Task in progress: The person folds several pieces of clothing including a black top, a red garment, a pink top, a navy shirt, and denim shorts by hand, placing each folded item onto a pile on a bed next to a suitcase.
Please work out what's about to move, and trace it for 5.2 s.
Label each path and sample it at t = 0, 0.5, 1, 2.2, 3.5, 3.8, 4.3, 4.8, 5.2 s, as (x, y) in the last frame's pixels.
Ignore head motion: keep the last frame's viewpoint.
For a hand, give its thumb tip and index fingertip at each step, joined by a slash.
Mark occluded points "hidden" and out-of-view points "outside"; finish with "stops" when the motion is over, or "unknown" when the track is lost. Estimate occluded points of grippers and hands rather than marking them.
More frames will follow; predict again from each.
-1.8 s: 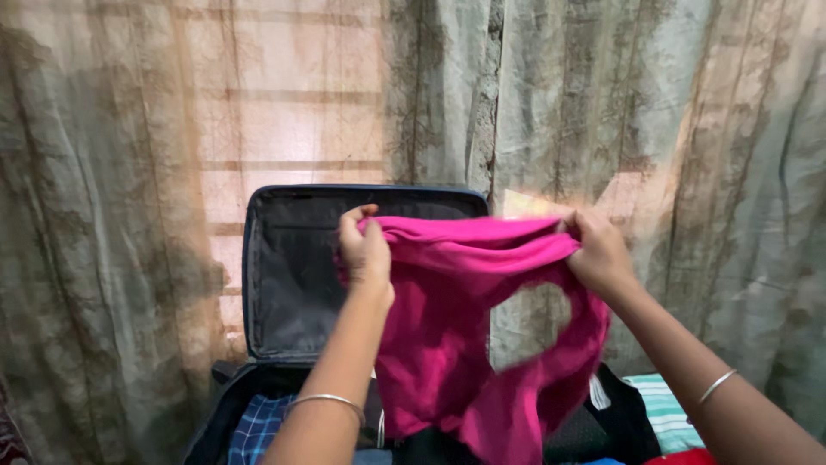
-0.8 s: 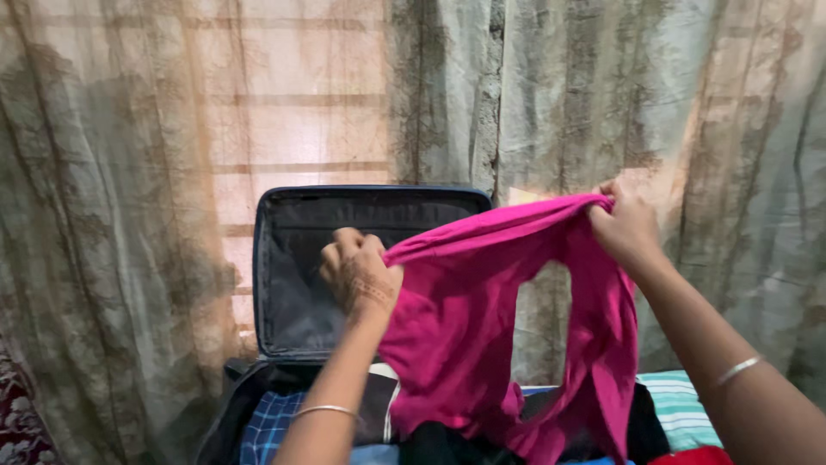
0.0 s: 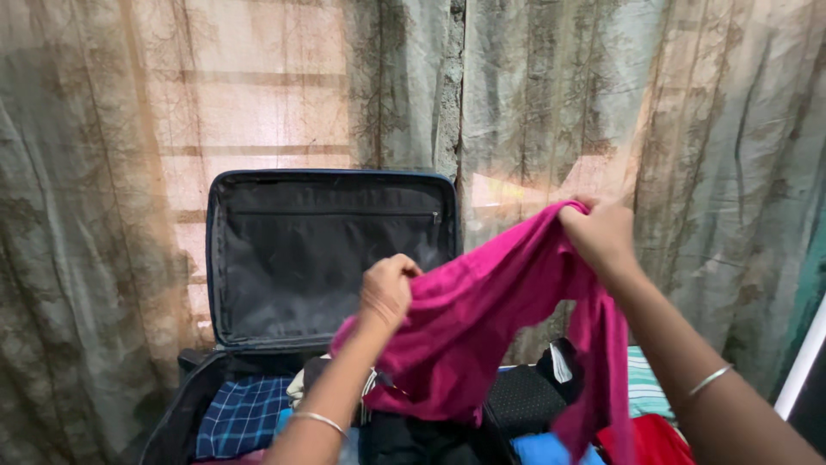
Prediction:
pink long-sleeved top: (490, 304) (466, 301) (443, 305) (405, 296) (408, 291) (389, 283) (405, 279) (366, 298) (425, 267)
left hand: (409, 275)/(417, 266) (397, 271)/(401, 265) (443, 278)/(445, 282) (388, 221)/(397, 229) (321, 178)/(308, 174) (293, 165)/(303, 168) (286, 172)/(317, 164) (252, 191)/(262, 190) (320, 182)/(348, 180)
right hand: (566, 209)/(564, 202) (544, 230)/(538, 218) (520, 240)/(513, 218) (429, 284)/(402, 291) (440, 240)/(431, 239) (375, 309)/(377, 275) (455, 279)/(481, 229) (349, 352)/(375, 303) (464, 225)/(459, 214)

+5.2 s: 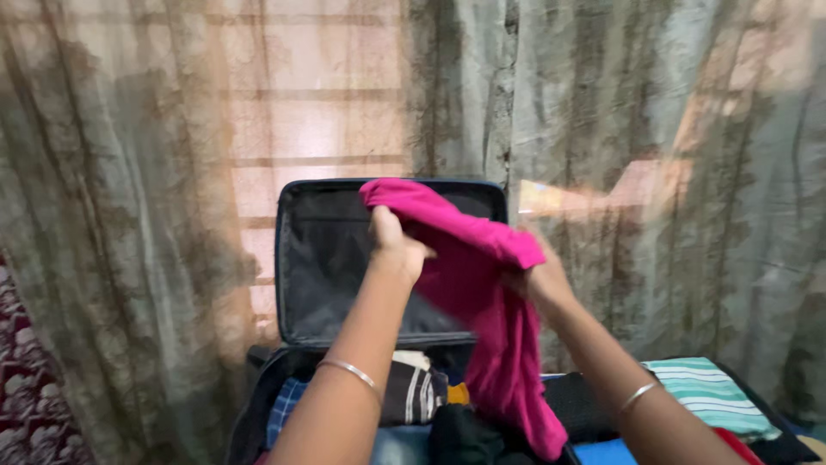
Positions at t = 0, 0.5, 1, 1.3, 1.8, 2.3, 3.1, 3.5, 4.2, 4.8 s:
pink long-sleeved top: (478, 278) (485, 285) (406, 341) (405, 337) (412, 354) (479, 334) (520, 309) (482, 293) (455, 320) (443, 321)
left hand: (377, 195)/(402, 192) (381, 209)/(400, 198) (308, 240)/(327, 229) (317, 221)/(335, 216) (311, 237)/(328, 231) (456, 242)/(460, 249) (488, 197)/(504, 206) (457, 231)/(455, 190) (440, 245)/(445, 223) (395, 246)/(387, 223)
right hand: (518, 236)/(511, 225) (536, 319)/(520, 304) (426, 343)/(439, 277) (420, 308)/(417, 291) (442, 373)/(427, 336) (495, 322)/(479, 324) (568, 211)/(560, 212) (525, 217)/(520, 198) (498, 221)/(494, 211) (484, 241)/(478, 208)

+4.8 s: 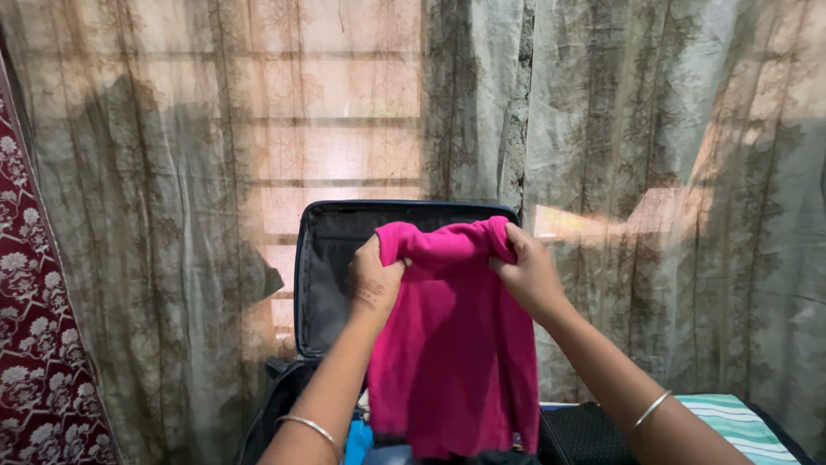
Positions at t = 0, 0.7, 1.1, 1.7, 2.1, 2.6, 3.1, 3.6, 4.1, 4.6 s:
pink long-sleeved top: (452, 336) (484, 341) (496, 340) (514, 350) (500, 357) (495, 336) (499, 318) (513, 347) (465, 341) (468, 357)
left hand: (410, 264)/(403, 243) (420, 245)/(411, 242) (428, 281)/(436, 283) (466, 273)/(486, 284) (428, 286)/(455, 293) (443, 295)/(406, 273) (442, 301)/(440, 279) (452, 318)/(432, 318) (421, 307)/(459, 293) (425, 322)/(453, 306)
right hand: (492, 262)/(487, 230) (526, 262)/(523, 258) (554, 229)/(535, 236) (572, 260)/(559, 265) (537, 281)/(524, 287) (529, 297)/(544, 273) (555, 308)/(555, 282) (531, 281)/(530, 261) (485, 336)/(479, 324) (489, 297)/(501, 308)

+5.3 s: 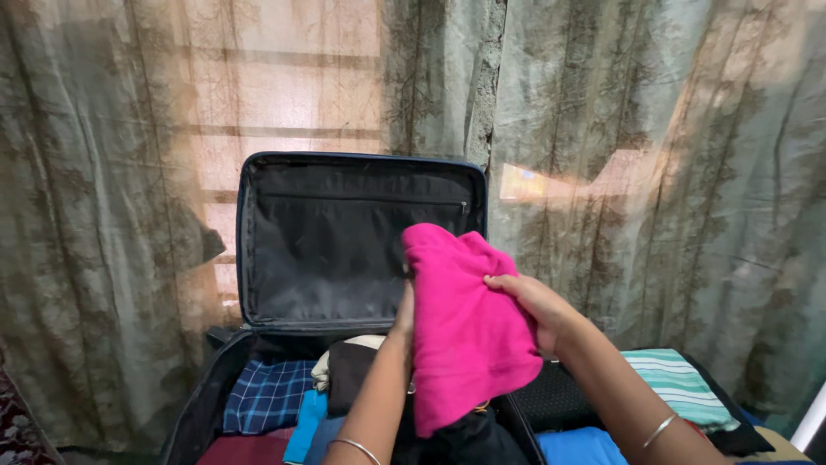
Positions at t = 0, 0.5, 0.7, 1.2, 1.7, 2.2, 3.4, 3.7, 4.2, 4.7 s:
pink long-sleeved top: (467, 323) (492, 297) (503, 296) (492, 273) (523, 306) (611, 332) outside outside outside outside
left hand: (408, 268)/(455, 274) (424, 275)/(480, 287) (448, 274)/(486, 275) (486, 276)/(454, 250) (466, 278)/(477, 278) (529, 276)/(541, 282) (747, 406)/(716, 388) (766, 453)/(737, 437) (739, 425)/(733, 413) outside/(754, 435)
right hand: (486, 279)/(475, 286) (512, 232)/(504, 235) (526, 242)/(504, 249) (525, 279)/(511, 272) (568, 273)/(529, 283) (617, 310)/(600, 289) outside/(804, 425) (805, 445)/(795, 452) (793, 446)/(797, 456) (792, 442)/(795, 448)

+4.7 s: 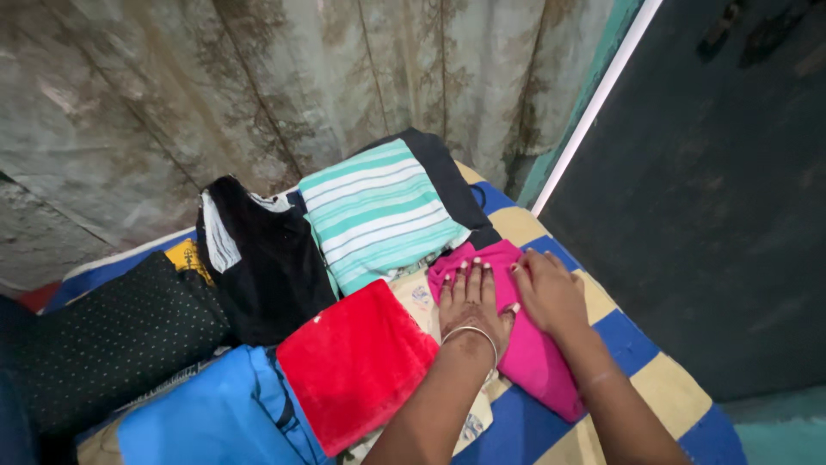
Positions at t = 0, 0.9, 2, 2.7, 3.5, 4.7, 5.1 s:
pink long-sleeved top: (523, 336) (542, 323) outside stops
left hand: (510, 309)/(483, 267) (452, 293)/(443, 276) outside unknown
right hand: (518, 270)/(525, 271) (482, 272)/(483, 269) outside outside unknown

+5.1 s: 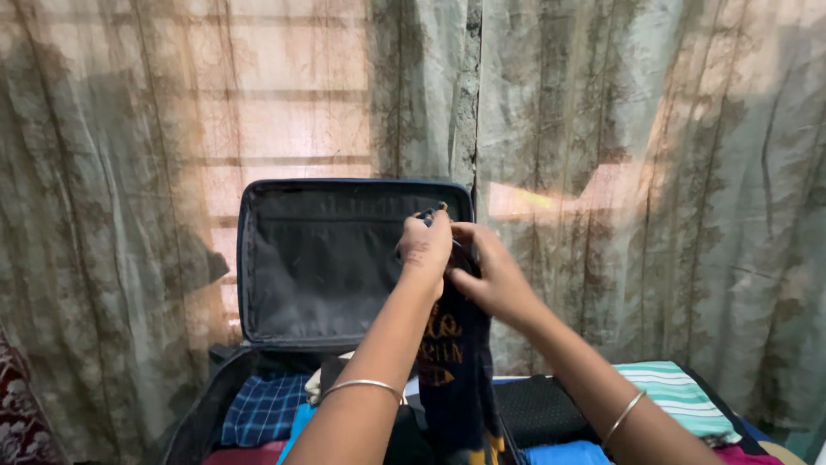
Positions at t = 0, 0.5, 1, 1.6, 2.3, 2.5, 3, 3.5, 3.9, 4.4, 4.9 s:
navy shirt with orange lettering: (454, 342) (460, 346) (465, 341) (451, 342) (443, 337) (461, 334) (464, 337) (464, 305) (469, 310) (432, 291) (447, 326)
left hand: (451, 211)/(444, 223) (456, 213)/(450, 224) (429, 278)/(459, 307) (431, 271)/(431, 266) (431, 265)/(431, 262) (444, 311)/(449, 302) (468, 284)/(468, 290) (436, 282)/(460, 298) (440, 287)/(449, 295) (411, 276)/(423, 279) (442, 317)/(435, 300)
right hand: (456, 272)/(457, 231) (455, 303)/(453, 294) (486, 265)/(477, 267) (485, 306)/(466, 264) (462, 288)/(455, 285) (472, 264)/(465, 268) (475, 304)/(463, 309) (474, 287)/(461, 293) (514, 251)/(481, 261) (451, 362)/(448, 376) (495, 283)/(456, 322)

